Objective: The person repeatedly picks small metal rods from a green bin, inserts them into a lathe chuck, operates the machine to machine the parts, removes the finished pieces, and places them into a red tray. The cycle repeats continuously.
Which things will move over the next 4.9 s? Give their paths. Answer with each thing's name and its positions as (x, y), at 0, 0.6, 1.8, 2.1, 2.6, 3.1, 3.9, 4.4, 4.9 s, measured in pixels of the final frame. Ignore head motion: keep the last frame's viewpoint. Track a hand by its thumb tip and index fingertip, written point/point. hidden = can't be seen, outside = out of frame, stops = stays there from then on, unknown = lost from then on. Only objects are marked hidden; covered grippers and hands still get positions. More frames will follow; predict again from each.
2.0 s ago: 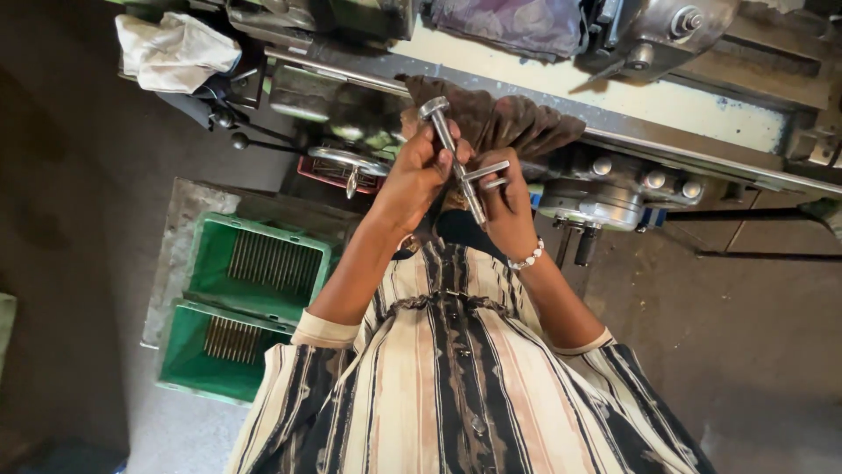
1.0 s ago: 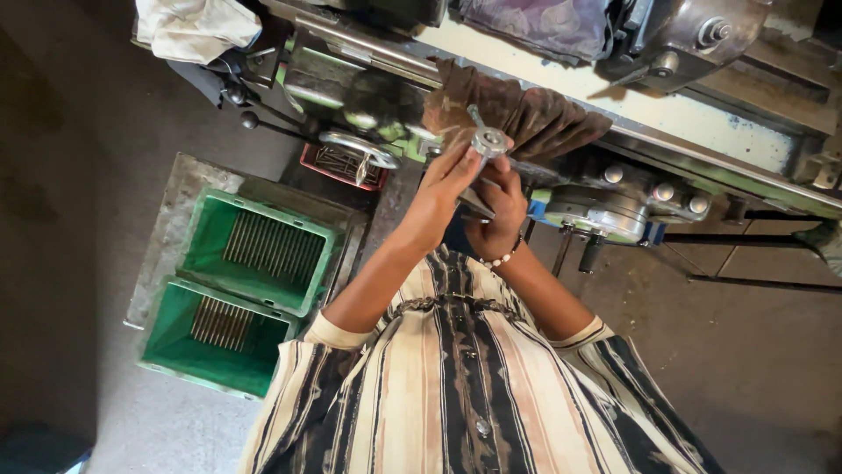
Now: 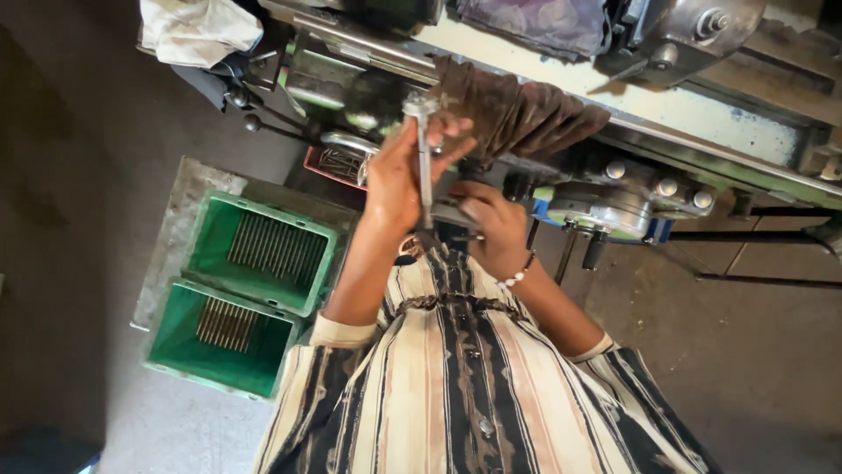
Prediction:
slim steel rod: (425, 169) (463, 172) (299, 256) (292, 251) (376, 209) (359, 231) (405, 204) (349, 235) hidden
round steel clamp collar: (421, 105) (431, 114) (299, 253) (293, 248) (375, 205) (393, 240) (445, 176) (558, 252) (542, 263)
small steel T-wrench: (454, 219) (499, 186) (604, 155) (522, 175) (404, 203) (424, 235) (472, 179) hidden hidden
left hand: (406, 116)/(434, 129) (467, 167)/(465, 144) (319, 239)/(310, 255) (315, 232)/(310, 248) (390, 191)/(385, 210) (402, 228)/(388, 237) (397, 210)/(397, 216) (353, 230)/(352, 217) (339, 232)/(333, 218)
right hand: (472, 217)/(470, 204) (498, 190)/(492, 189) (612, 142)/(618, 141) (569, 119)/(580, 126) (410, 193)/(409, 202) (413, 219)/(412, 230) (462, 185)/(467, 182) (551, 226)/(554, 223) (534, 229)/(535, 225)

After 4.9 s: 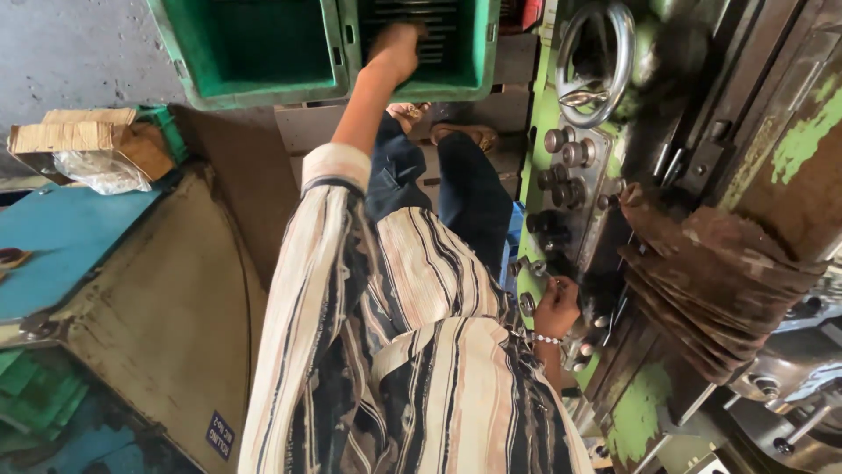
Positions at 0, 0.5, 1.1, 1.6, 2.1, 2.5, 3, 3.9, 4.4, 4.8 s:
slim steel rod: hidden hidden outside (625, 237) (626, 272) (635, 276) (647, 283) (673, 319) (632, 272) (639, 222)
round steel clamp collar: (528, 304) (535, 270) (529, 267) (645, 230) (641, 280) (647, 281) (654, 282) (675, 319) (643, 266) (652, 221)
small steel T-wrench: hidden hidden hidden (647, 263) (635, 311) (634, 299) (633, 285) (666, 349) (655, 318) (651, 258)
right hand: (554, 281)/(557, 280) (553, 282)/(556, 280) (543, 276)/(548, 275) (646, 267)/(646, 265) (615, 306)/(637, 317) (556, 279)/(544, 287) (644, 298)/(618, 304) (680, 374)/(663, 348) (656, 332)/(649, 321) (665, 264)/(641, 270)

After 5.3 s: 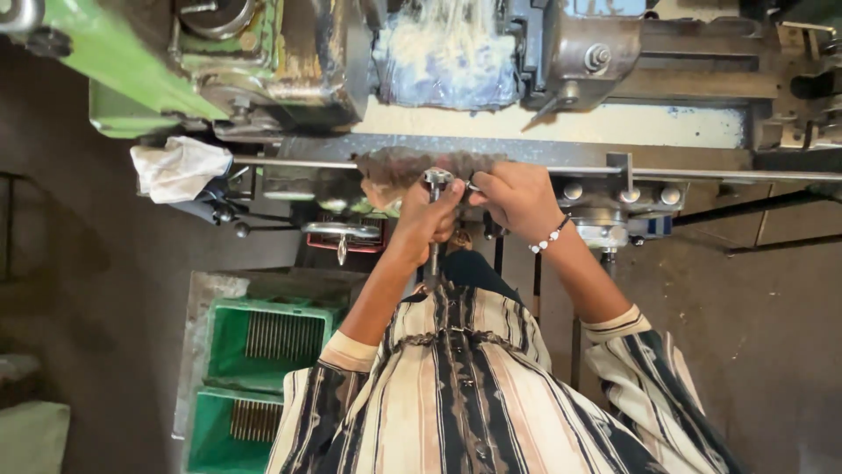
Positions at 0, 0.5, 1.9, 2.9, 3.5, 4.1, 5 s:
slim steel rod: hidden outside outside (464, 11) (473, 14) (461, 12) (450, 43)
slim steel rod: (435, 230) (469, 166) outside outside outside outside outside
round steel clamp collar: (437, 178) (496, 110) outside outside outside outside outside
round steel clamp collar: hidden outside outside (437, 1) (420, 25) (416, 13) (411, 48)
small steel T-wrench: (472, 188) (491, 162) hidden hidden hidden hidden hidden
left hand: (455, 183)/(446, 194) (488, 164)/(478, 183) (579, 39)/(560, 57) outside outside outside (426, 1)/(434, 0)
right hand: (468, 197)/(480, 182) (495, 182)/(517, 168) (674, 22)/(672, 45) (721, 1)/outside outside (716, 1)/outside (745, 9)/(762, 12)

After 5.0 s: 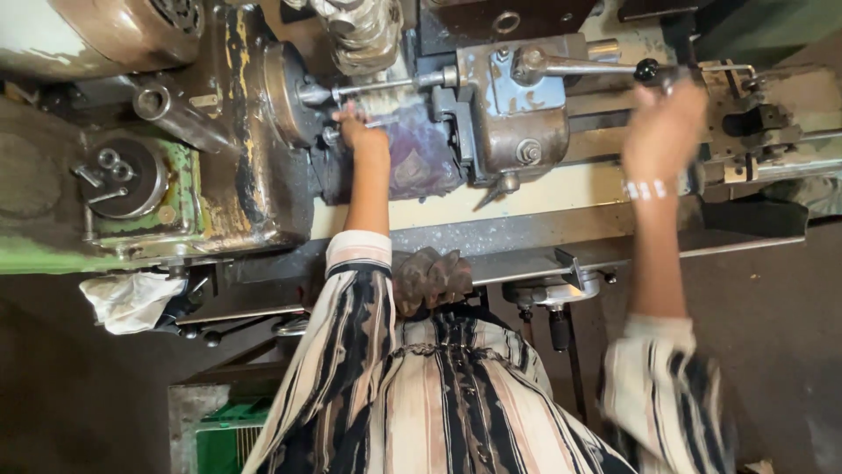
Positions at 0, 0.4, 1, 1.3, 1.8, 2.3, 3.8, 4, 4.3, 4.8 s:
slim steel rod: (371, 124) (364, 133) (300, 380) (327, 366) (309, 421) (324, 385) hidden hidden hidden hidden
round steel clamp collar: (331, 134) (318, 121) (300, 370) (327, 360) (324, 417) (326, 381) (444, 363) (472, 372) (455, 366) (416, 357)
left hand: (334, 92)/(343, 90) (334, 90)/(344, 98) (323, 344)/(310, 340) (353, 330)/(344, 333) (361, 365)/(346, 383) (359, 340)/(364, 351) (318, 363)/(317, 361) unknown
right hand: (651, 103)/(670, 105) (554, 266)/(557, 260) (450, 288)/(449, 278) (392, 306)/(385, 316) (388, 341)/(387, 352) (381, 334)/(383, 343) (500, 331)/(502, 327) (513, 329)/(516, 325) (509, 337)/(511, 334) (472, 334)/(474, 331)

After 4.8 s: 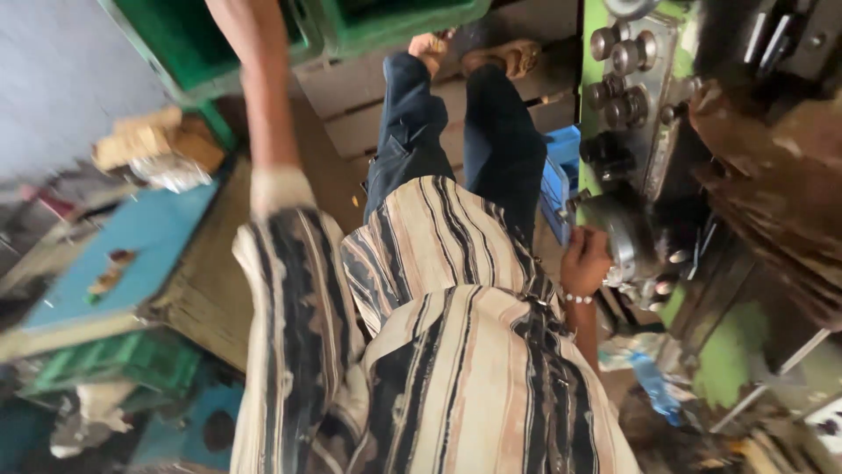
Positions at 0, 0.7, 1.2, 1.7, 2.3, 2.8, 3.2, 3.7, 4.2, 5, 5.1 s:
slim steel rod: hidden (595, 214) (597, 235) (589, 209) (578, 177) (566, 209) (645, 225) (751, 254) (825, 255) outside outside
round steel clamp collar: (568, 211) (663, 203) (649, 230) (612, 250) (633, 132) (626, 175) (704, 188) outside outside outside outside
small steel T-wrench: hidden (659, 240) (645, 252) hidden hidden (644, 219) (746, 272) outside outside hidden hidden
right hand: (577, 227)/(581, 227) (650, 233)/(664, 240) (630, 252)/(653, 261) (611, 224)/(585, 246) (686, 221)/(697, 216) (632, 232)/(650, 231) (729, 272)/(757, 290) outside outside outside outside

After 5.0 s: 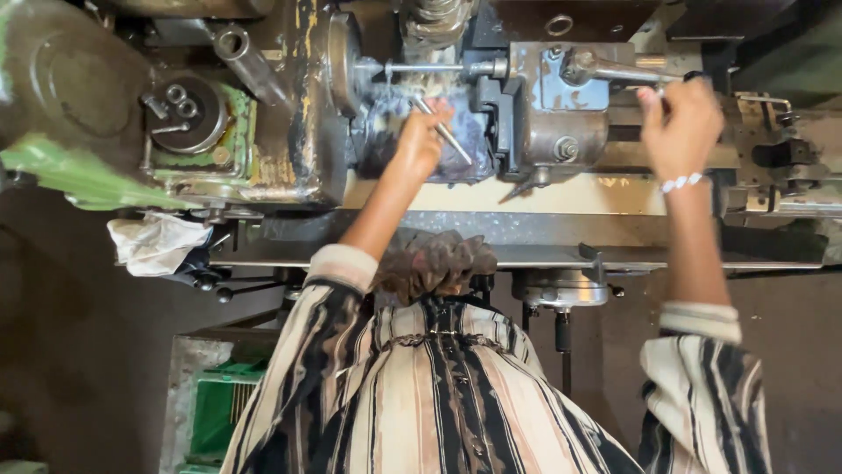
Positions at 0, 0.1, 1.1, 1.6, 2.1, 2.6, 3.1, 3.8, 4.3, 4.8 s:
slim steel rod: (424, 67) (424, 67) (420, 114) (413, 106) (405, 89) (402, 84) (399, 85) (383, 129) (375, 219) (364, 336)
slim steel rod: (443, 132) (435, 109) (433, 77) (431, 66) (424, 55) (420, 50) (424, 49) (445, 84) stops
round steel clamp collar: (388, 70) (388, 70) (377, 119) (373, 120) (366, 111) (363, 106) (365, 107) (345, 127) (351, 219) (358, 334)
round steel clamp collar: (417, 100) (405, 83) (408, 65) (404, 55) (394, 49) (389, 46) (389, 49) (412, 95) stops
steel tailstock lever with black knob: (634, 74) (628, 66) (608, 66) (613, 67) (608, 68) (607, 61) (606, 62) (614, 55) stops
left hand: (440, 112)/(433, 100) (432, 98)/(423, 84) (400, 90)/(396, 89) (392, 85)/(389, 83) (382, 70)/(381, 71) (379, 71)/(376, 69) (376, 73)/(378, 71) (361, 101)/(363, 102) (355, 247)/(322, 234) (387, 317)/(387, 325)
right hand: (636, 101)/(657, 104) (640, 93)/(674, 81) (646, 77)/(649, 73) (647, 77)/(654, 74) (641, 78)/(650, 74) (639, 75)/(651, 70) (633, 80)/(648, 78) (733, 261)/(730, 254) (563, 272)/(563, 269) (412, 301)/(404, 313)

